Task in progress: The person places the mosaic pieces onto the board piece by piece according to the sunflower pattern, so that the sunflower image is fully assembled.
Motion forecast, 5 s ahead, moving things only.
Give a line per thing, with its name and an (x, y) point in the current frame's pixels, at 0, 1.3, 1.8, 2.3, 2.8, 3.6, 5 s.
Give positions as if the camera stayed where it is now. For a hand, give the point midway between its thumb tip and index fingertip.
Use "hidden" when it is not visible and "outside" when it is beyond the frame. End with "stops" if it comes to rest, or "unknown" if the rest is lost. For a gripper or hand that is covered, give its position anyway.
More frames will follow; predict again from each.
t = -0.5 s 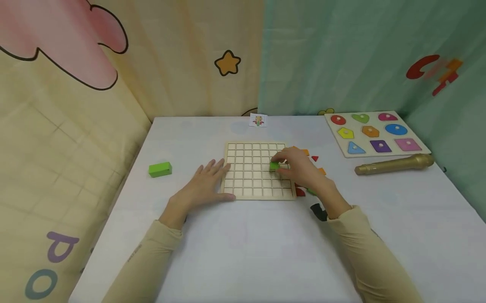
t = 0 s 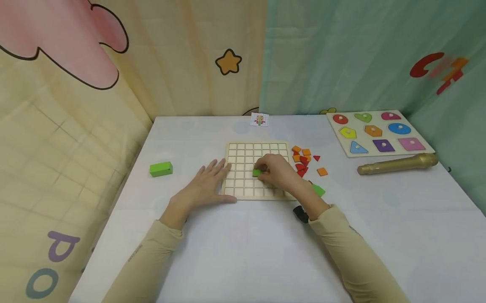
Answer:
red quarter-circle tile: (305, 161) hidden (303, 158) (303, 157) (293, 158) (274, 172) (269, 173)
right hand: (254, 174) (282, 160) (300, 158) (300, 160) (287, 159) (271, 168) (291, 155)

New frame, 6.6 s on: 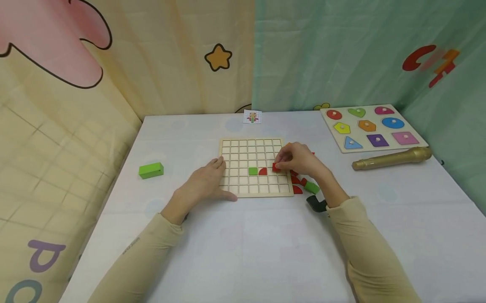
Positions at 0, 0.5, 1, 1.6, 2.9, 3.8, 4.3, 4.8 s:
orange square tile: (317, 169) (317, 169) (317, 169) (317, 169) (286, 156) (252, 163) stops
right hand: (276, 166) (271, 170) (291, 154) (315, 161) (286, 155) (251, 160) (272, 145) (302, 142)

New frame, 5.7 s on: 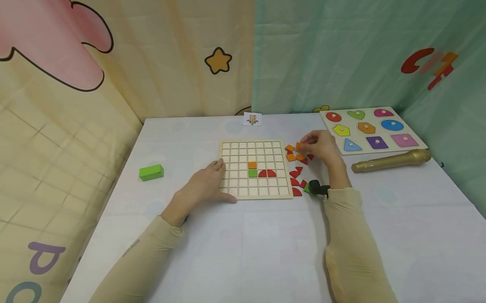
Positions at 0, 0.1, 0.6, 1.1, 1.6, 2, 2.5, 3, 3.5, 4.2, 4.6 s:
orange square tile: (300, 146) (298, 143) (274, 151) (263, 157) stops
orange square tile: (290, 148) (290, 148) (290, 148) (290, 148) (290, 148) (290, 148) (290, 148) (289, 148) (282, 146) (247, 154) (243, 157)
right hand: (300, 144) (299, 141) (275, 146) (263, 153) (262, 154) (277, 144) (291, 144) (288, 147) (282, 145) (246, 151) (240, 154)

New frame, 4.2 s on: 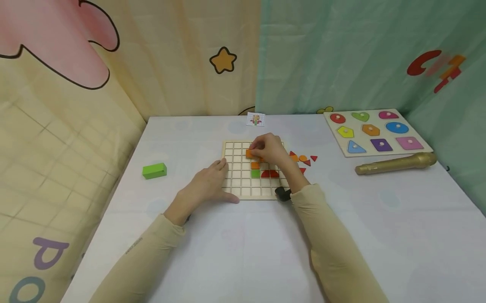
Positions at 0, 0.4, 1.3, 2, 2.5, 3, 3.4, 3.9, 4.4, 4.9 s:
orange round tile: (302, 158) (302, 158) hidden (303, 158) (303, 158) (285, 153) (262, 156) (255, 158) stops
right hand: (249, 151) (243, 154) (266, 144) (300, 154) (300, 157) (283, 150) (260, 152) (254, 154) (274, 144) (294, 151)

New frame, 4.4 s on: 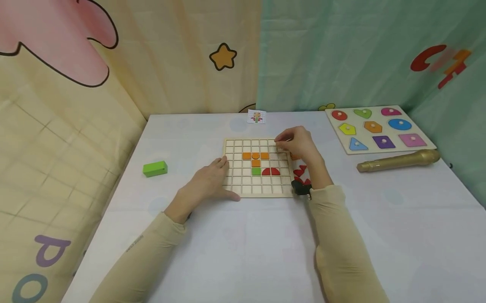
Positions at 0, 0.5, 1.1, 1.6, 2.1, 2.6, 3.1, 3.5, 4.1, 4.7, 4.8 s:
orange square tile: (295, 156) (295, 156) (294, 157) (293, 152) (275, 147) (256, 147) stops
right hand: (275, 142) (295, 149) (294, 155) (293, 149) (274, 143) (255, 143) (254, 145) (269, 137) (292, 143) (291, 152) (291, 151)

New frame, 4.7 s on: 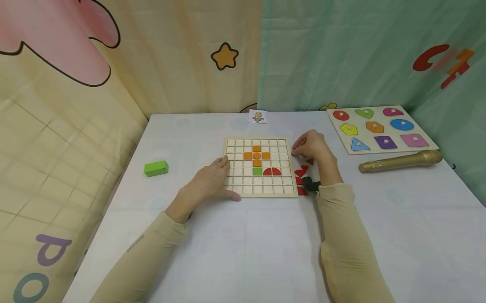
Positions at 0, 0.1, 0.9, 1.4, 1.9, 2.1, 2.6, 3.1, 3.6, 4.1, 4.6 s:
red triangle tile: (294, 152) (294, 152) (280, 147) (269, 148) (266, 149) stops
right hand: (292, 151) (292, 151) (280, 144) (268, 145) (264, 146) (264, 146) (270, 144) (305, 143) (315, 155) (313, 157) unknown

